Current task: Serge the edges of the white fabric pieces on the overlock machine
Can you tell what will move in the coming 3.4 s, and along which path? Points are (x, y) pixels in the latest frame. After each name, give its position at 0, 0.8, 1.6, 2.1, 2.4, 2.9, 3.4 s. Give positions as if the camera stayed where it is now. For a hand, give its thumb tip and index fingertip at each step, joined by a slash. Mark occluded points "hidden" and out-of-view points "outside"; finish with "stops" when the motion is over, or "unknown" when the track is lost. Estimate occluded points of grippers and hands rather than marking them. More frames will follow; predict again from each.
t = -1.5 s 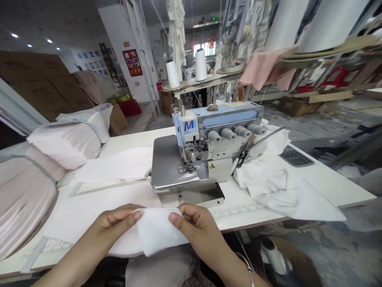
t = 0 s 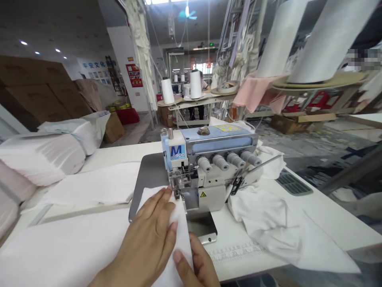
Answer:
white fabric piece: (170, 251) (144, 251) (151, 263) (156, 268) (159, 261) (155, 235) (151, 212)
left hand: (171, 222)/(177, 202) (138, 283)/(145, 242) outside outside outside unknown
right hand: (177, 247)/(172, 234) (170, 282)/(176, 252) outside outside outside unknown

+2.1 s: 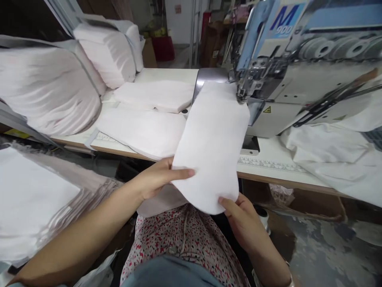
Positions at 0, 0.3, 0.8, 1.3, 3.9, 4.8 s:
white fabric piece: (212, 145) (213, 144) (214, 125) (215, 106) (209, 180) (245, 208)
right hand: (219, 195)/(216, 187) (218, 186)/(214, 179) unknown

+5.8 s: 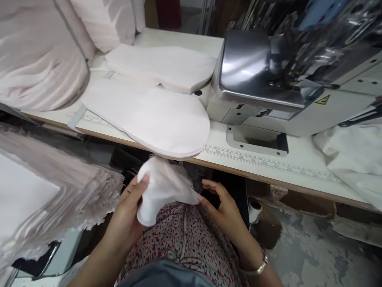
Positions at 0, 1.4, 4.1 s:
white fabric piece: (166, 187) (168, 180) outside
left hand: (151, 177)/(155, 175) (134, 183)/(134, 183) outside
right hand: (199, 198)/(200, 184) (197, 187)/(199, 184) (184, 151)/(178, 126)

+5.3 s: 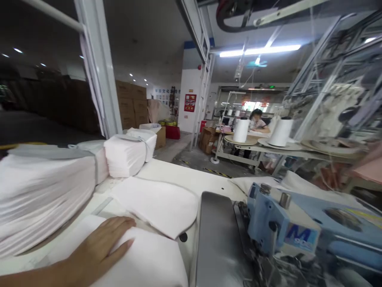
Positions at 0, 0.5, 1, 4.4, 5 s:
white fabric piece: (128, 259) (128, 259) (128, 259) (134, 270) (126, 260)
left hand: (126, 244)/(134, 222) (129, 234)/(135, 214) (129, 233)/(133, 219) (58, 249)/(68, 245) (70, 253)/(78, 243)

